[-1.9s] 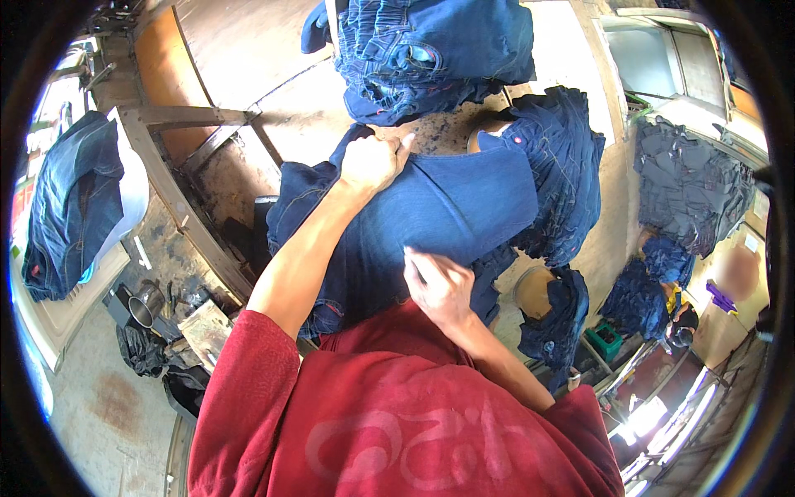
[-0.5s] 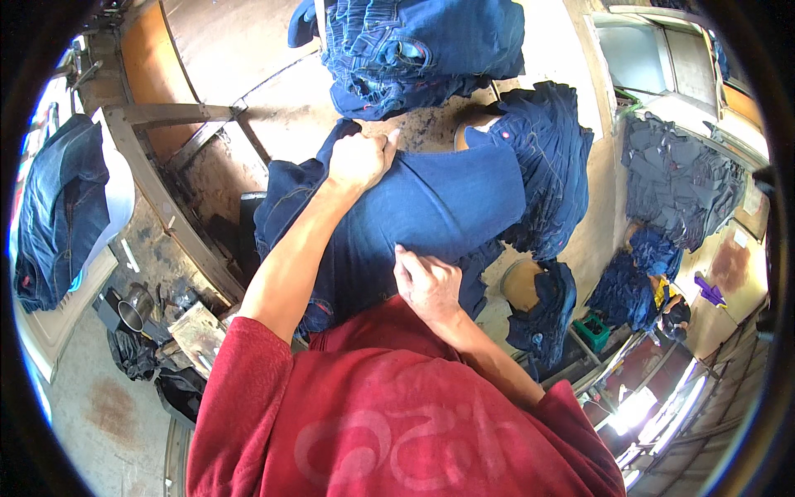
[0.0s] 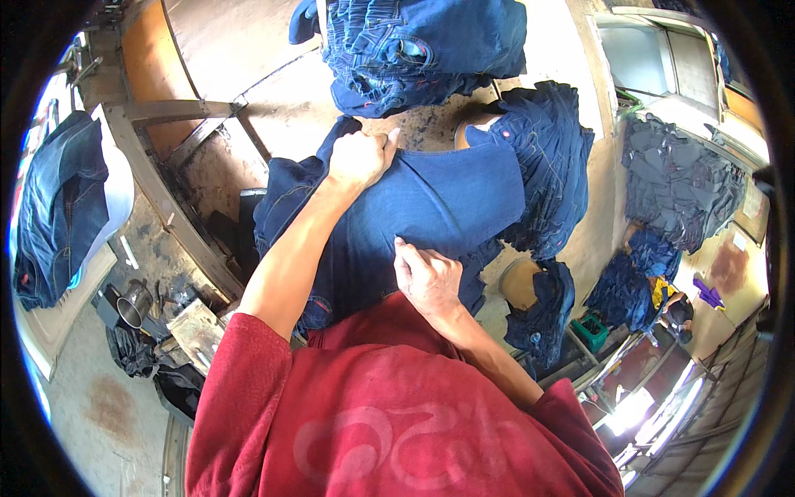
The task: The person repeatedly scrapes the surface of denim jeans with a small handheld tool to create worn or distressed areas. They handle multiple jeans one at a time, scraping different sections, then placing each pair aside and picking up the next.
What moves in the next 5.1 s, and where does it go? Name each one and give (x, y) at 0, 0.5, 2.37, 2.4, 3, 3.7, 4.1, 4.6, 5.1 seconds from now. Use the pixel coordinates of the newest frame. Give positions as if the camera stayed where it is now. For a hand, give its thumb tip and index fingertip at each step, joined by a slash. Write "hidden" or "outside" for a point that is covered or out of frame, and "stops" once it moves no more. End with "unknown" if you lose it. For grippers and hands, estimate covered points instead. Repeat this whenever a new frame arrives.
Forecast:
blue denim jeans: (388, 221) (383, 213) (377, 202) (377, 202) (377, 202) (373, 209) (363, 212) (443, 164) (633, 51)
small scraping tool: (399, 241) (412, 236) (445, 254) (446, 254) (428, 292) (471, 227) (558, 181) (610, 153) (586, 197)
left hand: (396, 137)/(378, 152) (376, 260)/(361, 252) (411, 274)/(411, 283) (414, 273)/(413, 281) (397, 323)/(383, 256) (389, 320)/(367, 255) (245, 217)/(238, 232) (389, 198)/(381, 176) unknown
right hand: (399, 248)/(401, 252) (394, 243)/(412, 229) (424, 263)/(433, 263) (425, 263)/(433, 264) (434, 287)/(443, 282) (467, 233)/(468, 223) (510, 181)/(508, 201) (604, 138)/(600, 154) (746, 186)/(739, 192)

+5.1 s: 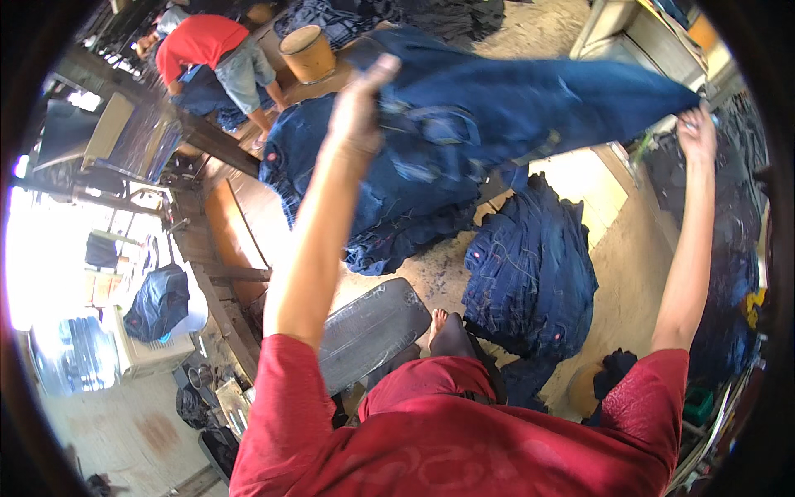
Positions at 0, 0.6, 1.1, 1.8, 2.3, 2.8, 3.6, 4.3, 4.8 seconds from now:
blue denim jeans: (509, 106) (396, 189) (391, 199) stops
blue denim jeans: hidden (568, 280) (568, 288) (527, 264) (371, 336) (358, 341) (400, 314) (386, 317) (362, 344)
small scraping tool: (564, 276) (570, 327) (582, 341) hidden hidden (465, 298) (565, 253) (310, 351) (505, 245)
left hand: (392, 62)/(384, 63) (334, 209)/(324, 171) (338, 204)/(326, 175) (480, 252)/(485, 248) (288, 341)/(296, 341) (263, 344)/(262, 353) (450, 330)/(439, 291) (453, 341)/(442, 313) (325, 374)/(296, 347)
right hand: (699, 95)/(700, 113) (555, 346)/(572, 328) (571, 351)/(583, 338) (510, 292)/(524, 281) (390, 374)/(405, 367) (475, 271)/(456, 278) (545, 229)/(550, 229) (313, 349)/(304, 340) (487, 254)/(504, 250)

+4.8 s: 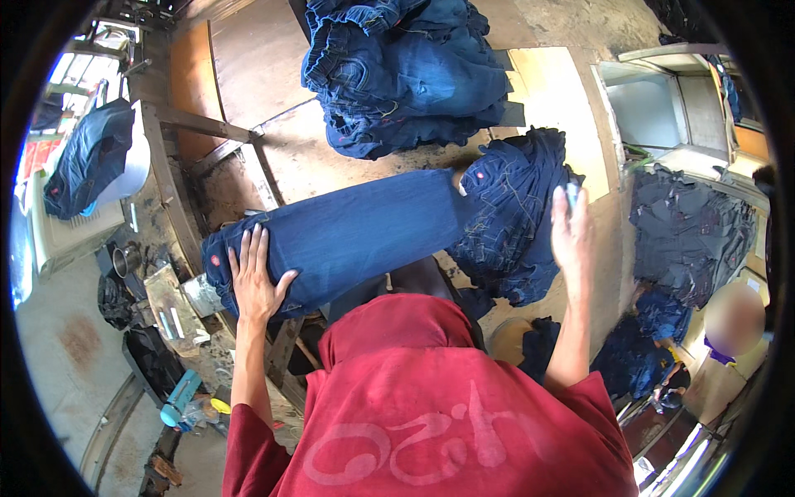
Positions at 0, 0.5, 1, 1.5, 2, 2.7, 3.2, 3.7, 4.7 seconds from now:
blue denim jeans: (348, 239) (368, 234) (347, 239) (349, 238) (351, 239) (352, 239) (355, 241) (361, 236) (341, 242)
small scraping tool: (573, 194) (383, 228) (375, 208) (380, 204) (384, 215) (384, 209) (387, 216) (405, 224) (472, 196)
left hand: (293, 270)/(262, 229) (416, 186)/(380, 171) (406, 157)/(394, 140) (407, 157)/(400, 141) (408, 155)/(404, 139) (406, 152)/(401, 139) (407, 155)/(400, 142) (409, 154)/(399, 144) (316, 219)/(300, 205)
right hand: (553, 193)/(565, 197) (387, 242)/(386, 230) (376, 220)/(375, 210) (382, 213)/(380, 209) (386, 227)/(386, 224) (385, 218)/(386, 218) (390, 223)/(389, 226) (410, 208)/(414, 206) (466, 202)/(476, 199)

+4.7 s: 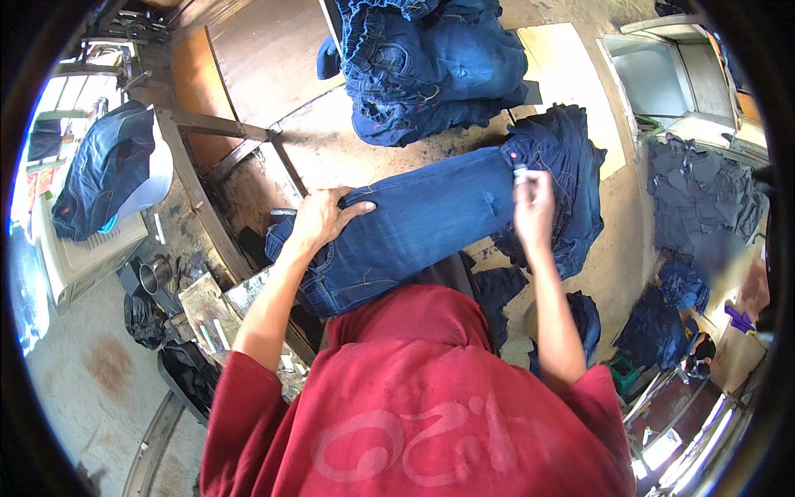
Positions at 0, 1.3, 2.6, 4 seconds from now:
blue denim jeans: (397, 230) (401, 208) (400, 211) (403, 217)
small scraping tool: (522, 175) (370, 213) (375, 218) (379, 229)
left hand: (371, 208)/(349, 196) (367, 199)/(359, 192) (367, 199)/(364, 191) (367, 192)/(363, 185)
right hand: (517, 181)/(524, 178) (369, 221)/(373, 225) (374, 225)/(376, 226) (381, 237)/(382, 237)

